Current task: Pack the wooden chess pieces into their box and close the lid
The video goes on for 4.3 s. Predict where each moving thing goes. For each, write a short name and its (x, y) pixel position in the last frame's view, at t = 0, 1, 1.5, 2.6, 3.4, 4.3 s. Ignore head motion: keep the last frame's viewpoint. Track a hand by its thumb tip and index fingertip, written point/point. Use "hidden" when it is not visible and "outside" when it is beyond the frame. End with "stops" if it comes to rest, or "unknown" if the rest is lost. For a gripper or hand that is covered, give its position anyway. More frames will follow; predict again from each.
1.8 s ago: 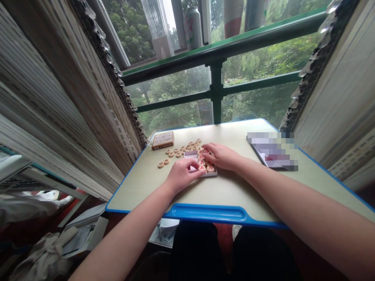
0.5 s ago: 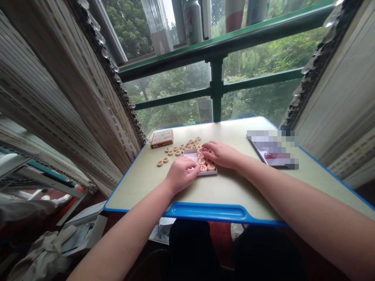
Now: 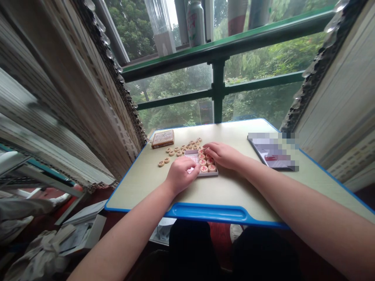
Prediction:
bunch of round wooden chess pieces: (182, 149) (182, 149) (182, 149) (186, 148) (189, 148) (192, 147)
left hand: (199, 164)/(198, 172) (192, 157)/(190, 152) (189, 162)/(195, 160) (174, 151)/(177, 142) (184, 159)/(188, 152) (184, 151)/(192, 148)
right hand: (206, 149)/(203, 148) (207, 149)/(204, 148) (207, 146)/(210, 154) (211, 140)/(200, 148) (206, 146)/(198, 150) (210, 141)/(204, 150)

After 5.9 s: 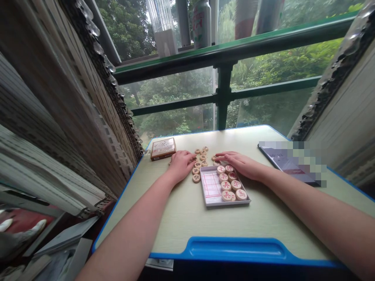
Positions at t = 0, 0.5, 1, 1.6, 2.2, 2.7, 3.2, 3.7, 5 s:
wooden chess piece with black character: (196, 178) (196, 178) (196, 178) (196, 178) (196, 178) (196, 176) (207, 176) (223, 205) (205, 169)
left hand: (194, 162)/(197, 157) (172, 148)/(176, 147) (174, 164)/(183, 154) (183, 166)/(195, 163) (195, 173)/(193, 171) (194, 182)/(195, 177) (209, 180)/(209, 175) (224, 209)/(223, 206) (206, 173)/(204, 168)
right hand: (223, 156)/(213, 160) (222, 157)/(213, 159) (221, 158)/(212, 160) (222, 155)/(214, 160) (221, 158)/(213, 160) (221, 158)/(214, 161) (223, 157)/(217, 160) (224, 155)/(221, 165) (223, 157)/(219, 163)

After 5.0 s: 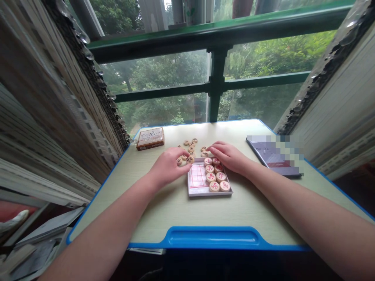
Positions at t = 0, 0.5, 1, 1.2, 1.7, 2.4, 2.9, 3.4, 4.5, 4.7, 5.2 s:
left hand: (191, 164)/(190, 159) (195, 165)/(194, 160) (195, 164)/(195, 167) (194, 164)/(194, 167) (196, 167)/(196, 171) (199, 172)/(194, 169) (200, 175)/(194, 174) (197, 168)/(194, 169) (194, 165)/(193, 165) stops

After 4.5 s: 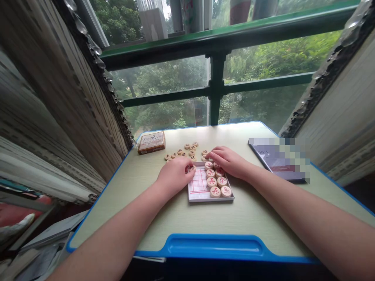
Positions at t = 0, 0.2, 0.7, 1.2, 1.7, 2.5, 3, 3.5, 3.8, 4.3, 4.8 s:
left hand: (195, 169)/(193, 170) (194, 169)/(193, 169) (195, 169)/(192, 169) (194, 169)/(191, 169) (180, 159)/(182, 161) (175, 152)/(176, 148) (174, 156)/(180, 151) (178, 160)/(186, 157) (171, 161)/(185, 148) (177, 163)/(190, 160) (174, 162)/(185, 159)

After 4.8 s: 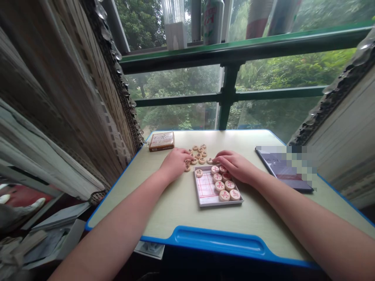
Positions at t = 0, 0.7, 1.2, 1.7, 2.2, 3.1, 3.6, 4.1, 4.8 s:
wooden chess piece with black character: hidden hidden hidden hidden (216, 161) (213, 164) (206, 181) (205, 182) (202, 178)
left hand: (183, 161)/(193, 159) (179, 171)/(189, 159) (188, 165)/(199, 159) (192, 160)/(200, 158) (192, 160)/(198, 155) (201, 172)/(201, 170) (201, 174)/(199, 174) (203, 176)/(199, 174) (198, 165)/(196, 161)
right hand: (218, 157)/(212, 163) (218, 155)/(212, 164) (218, 156)/(209, 159) (217, 156)/(209, 161) (217, 155)/(209, 148) (211, 168)/(214, 164) (206, 183)/(208, 182) (205, 184)/(211, 185) (202, 180)/(206, 183)

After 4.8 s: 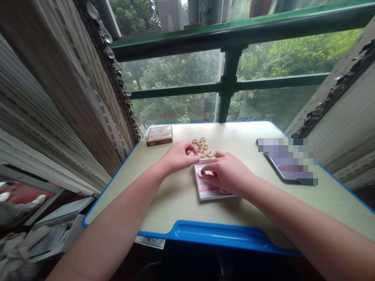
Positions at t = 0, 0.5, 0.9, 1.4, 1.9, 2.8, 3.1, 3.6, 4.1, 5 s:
wooden chess piece with black character: (188, 164) (188, 164) (188, 164) (193, 164) (198, 165) stops
left hand: (198, 159)/(196, 155) (195, 154)/(192, 150) (196, 155)/(193, 152) (199, 159)/(195, 155) (200, 167)/(198, 164) (201, 167)/(197, 165) (201, 167)/(198, 165) (202, 168)/(196, 164) (200, 168)/(197, 164) (191, 153)/(200, 145)
right hand: (203, 174)/(207, 176) (200, 169)/(201, 169) (200, 170)/(200, 170) (204, 162)/(207, 165) (237, 132)/(234, 138) (231, 135)/(229, 141) (230, 136)/(228, 142) (231, 136)/(228, 142) (230, 136)/(228, 141) (222, 144)/(221, 147)

